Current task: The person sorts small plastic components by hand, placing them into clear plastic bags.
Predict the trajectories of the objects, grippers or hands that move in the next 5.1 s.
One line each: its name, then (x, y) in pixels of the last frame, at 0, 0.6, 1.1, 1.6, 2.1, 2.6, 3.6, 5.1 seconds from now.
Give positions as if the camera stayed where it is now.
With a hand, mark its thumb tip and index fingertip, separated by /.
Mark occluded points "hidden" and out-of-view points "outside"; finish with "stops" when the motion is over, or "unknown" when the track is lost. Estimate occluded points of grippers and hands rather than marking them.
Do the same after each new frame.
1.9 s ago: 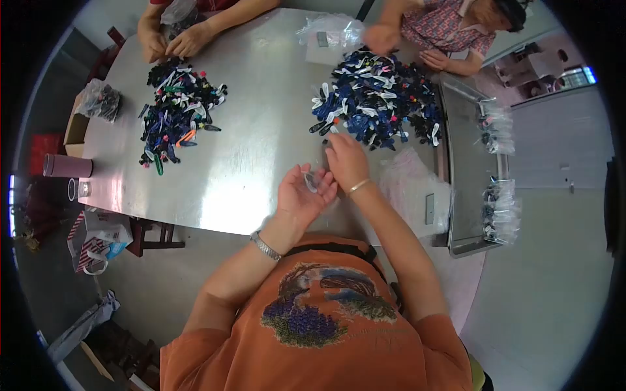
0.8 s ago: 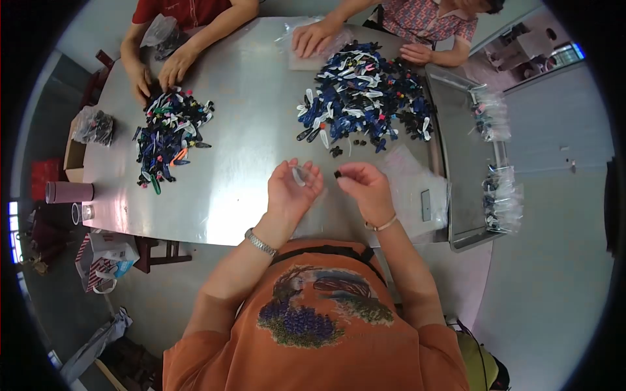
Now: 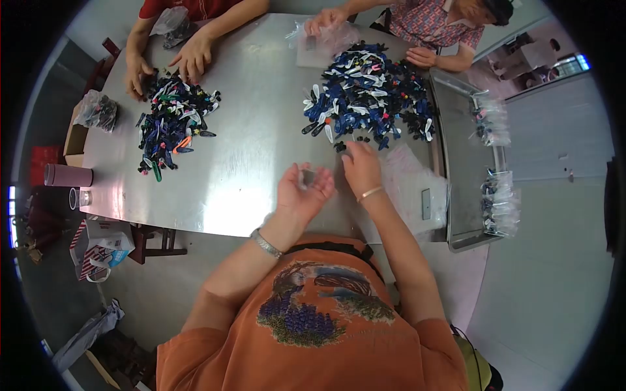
clear plastic bag: (309, 179) (302, 176) (301, 175) (312, 188) (335, 187) (397, 181) hidden hidden
left hand: (291, 165)/(303, 165) (290, 165)/(300, 163) (285, 163)/(296, 162) (298, 172)/(311, 175) (317, 171)/(327, 172) (345, 180)/(342, 168) (331, 189)/(332, 183) (345, 190)/(345, 180)
right hand: (347, 154)/(349, 148) (337, 150)/(340, 145) (324, 185)/(325, 173) (333, 197)/(332, 193) (359, 198)/(357, 191) (402, 192)/(410, 178) (477, 223)/(482, 216) (464, 174)/(463, 174)

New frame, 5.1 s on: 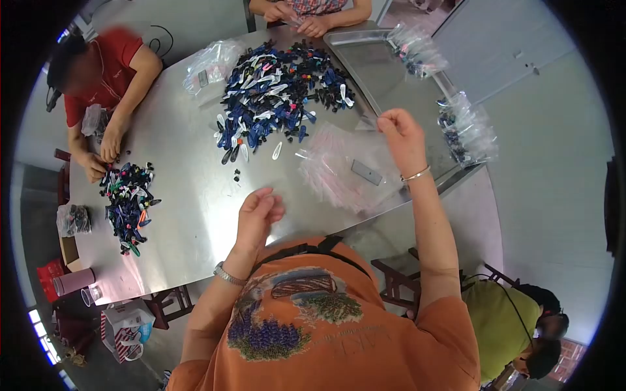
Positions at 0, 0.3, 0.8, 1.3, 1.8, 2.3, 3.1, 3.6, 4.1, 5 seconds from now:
clear plastic bag: (367, 124) (310, 158) (292, 170) (288, 184) (258, 163) (253, 189) (245, 209) (235, 212) (222, 217) (224, 220)
left hand: (270, 199)/(270, 189) (304, 177)/(297, 154) (290, 184)/(287, 183) (282, 186)/(277, 181) (244, 194)/(268, 194) (241, 181)/(247, 184) (224, 191)/(242, 181) (218, 199)/(226, 193) (208, 210)/(213, 205) (208, 210)/(214, 205)
right hand: (380, 123)/(381, 124) (327, 145)/(327, 144) (300, 175)/(298, 156) (297, 182)/(294, 175) (287, 177)/(285, 170) (272, 197)/(276, 173) (256, 208)/(250, 205) (242, 207)/(238, 200) (230, 177)/(229, 167) (249, 175)/(254, 170)

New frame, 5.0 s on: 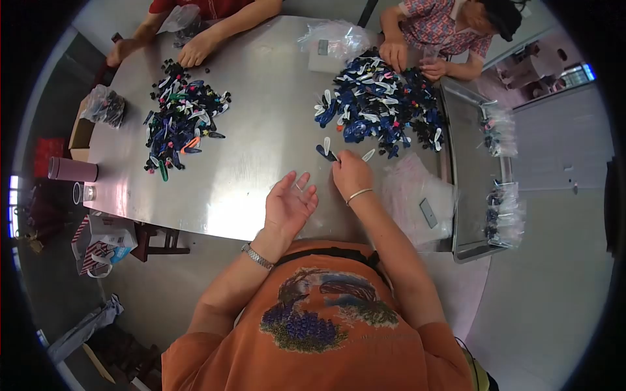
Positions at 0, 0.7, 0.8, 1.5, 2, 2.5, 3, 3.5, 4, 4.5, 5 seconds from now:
clear plastic bag: (299, 195) (296, 184) (304, 186) (299, 190) (300, 191) (310, 188) (322, 192) (330, 169) (326, 184) (357, 200) (372, 186)
black snap hair clip: (335, 157) (335, 198) (328, 205) (295, 185) (297, 187) (302, 181) hidden hidden hidden hidden hidden
small black claw clip: (340, 170) (340, 170) (340, 170) (340, 170) (338, 182) (313, 194) hidden hidden hidden hidden hidden
small black claw clip: (342, 171) (342, 171) (342, 171) (342, 171) (330, 184) (317, 196) hidden hidden hidden hidden hidden
left hand: (288, 177)/(296, 175) (281, 164)/(288, 162) (290, 163)/(297, 161) (285, 174)/(291, 172) (286, 176)/(293, 173) (293, 173)/(303, 172) (306, 180)/(315, 177) (305, 159)/(317, 159) (304, 165)/(314, 164) (322, 175)/(334, 172) (340, 176)/(344, 177)
right hand: (337, 163)/(342, 161) (345, 200)/(345, 198) (339, 206)/(340, 205) (349, 173)/(356, 160) (338, 181)/(340, 176) (345, 185)/(346, 180) (345, 126)/(346, 124) (358, 169)/(363, 162) (356, 188)/(360, 175) (373, 201)/(369, 190) (368, 192)/(366, 185)

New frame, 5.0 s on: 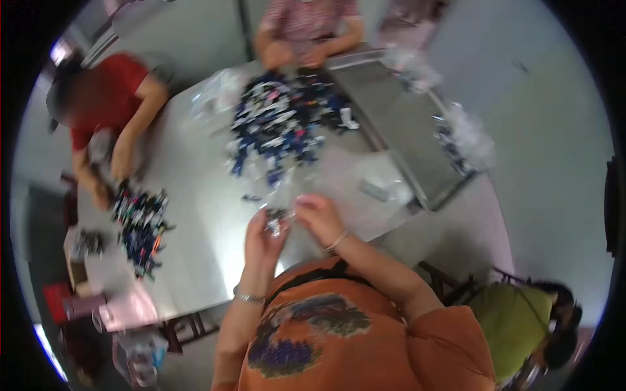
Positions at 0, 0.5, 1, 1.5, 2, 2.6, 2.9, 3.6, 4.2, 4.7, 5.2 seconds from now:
clear plastic bag: (281, 207) (424, 157) (472, 162) (478, 159) (470, 162) hidden hidden hidden hidden hidden hidden
clear plastic bag: hidden hidden hidden hidden hidden (369, 163) (340, 166) (293, 214) (286, 213) (285, 215) (272, 230)
left hand: (262, 211)/(267, 210) (270, 220)/(276, 217) (271, 220)/(277, 216) (273, 221)/(280, 216) (275, 223)/(282, 217) (272, 226)/(278, 219) (294, 202)/(296, 193) (271, 211)/(274, 214) (263, 212)/(267, 214) (268, 209)/(270, 216) (234, 227)/(255, 209)
right hand: (295, 209)/(293, 204) (429, 165)/(427, 159) (469, 174)/(474, 166) (458, 169)/(459, 166) (437, 174)/(438, 167) (382, 162)/(384, 161) (352, 172)/(353, 169) (310, 197)/(307, 199) (307, 204)/(302, 203) (303, 207)/(298, 184) (287, 219)/(284, 214)

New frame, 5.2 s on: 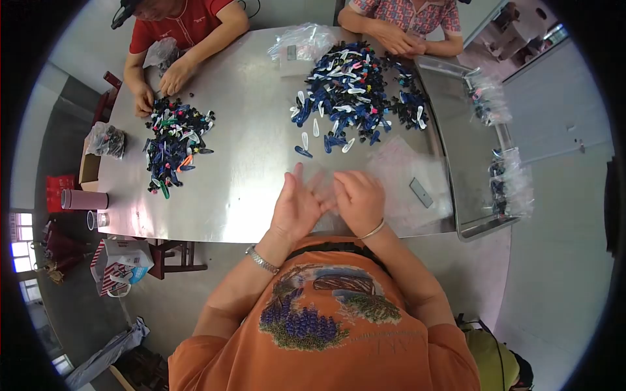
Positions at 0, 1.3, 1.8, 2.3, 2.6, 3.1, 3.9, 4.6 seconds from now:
clear plastic bag: (320, 190) (272, 186) (268, 181) (274, 180) (281, 174) (282, 177) (290, 175) (295, 179)
white snap hair clip: (305, 141) (305, 141) (297, 158) (286, 183) (288, 177) (284, 177) (292, 170) hidden
blue snap hair clip: (303, 152) (303, 152) hidden hidden hidden (292, 184) hidden hidden
blue snap hair clip: hidden hidden hidden (327, 138) (327, 138) (333, 146) (304, 185) (297, 177)
left hand: (284, 172)/(308, 163) (257, 168)/(263, 164) (261, 168)/(265, 163) (261, 161)/(270, 159) (274, 162)/(284, 162) (269, 168)/(278, 165) (277, 160)/(286, 158) (284, 172)/(293, 170)
right hand: (340, 184)/(338, 179) (308, 155)/(311, 143) (306, 153)/(306, 149) (295, 192)/(289, 185) (298, 182)/(292, 175) (336, 150)/(340, 146) (307, 189)/(306, 179) (363, 135)/(365, 127)

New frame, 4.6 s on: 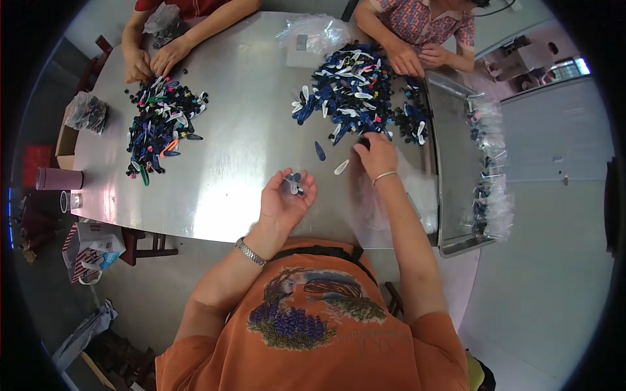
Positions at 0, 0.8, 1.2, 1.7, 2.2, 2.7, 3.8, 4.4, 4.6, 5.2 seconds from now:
clear plastic bag: (296, 186) (293, 182) (303, 188) (320, 184) (428, 209) (500, 226) (499, 228) hidden hidden hidden
clear plastic bag: hidden hidden hidden hidden hidden hidden (438, 196) (417, 177) (368, 189) (340, 183)
left hand: (280, 173)/(291, 172) (280, 166)/(290, 166) (285, 171)/(299, 169) (301, 171)/(301, 161) (315, 184)/(320, 187) (308, 186)/(313, 185) (313, 189)/(316, 185) (330, 189)/(333, 183) (356, 184)/(356, 180) (334, 185)/(337, 188)
right hand: (365, 144)/(369, 136) (307, 199)/(307, 187) (329, 197)/(328, 187) (339, 189)/(353, 173) (412, 207)/(420, 188) (490, 226)/(497, 216) (448, 211)/(449, 204) (432, 188)/(433, 186) (386, 195)/(387, 190) (346, 194)/(346, 184)

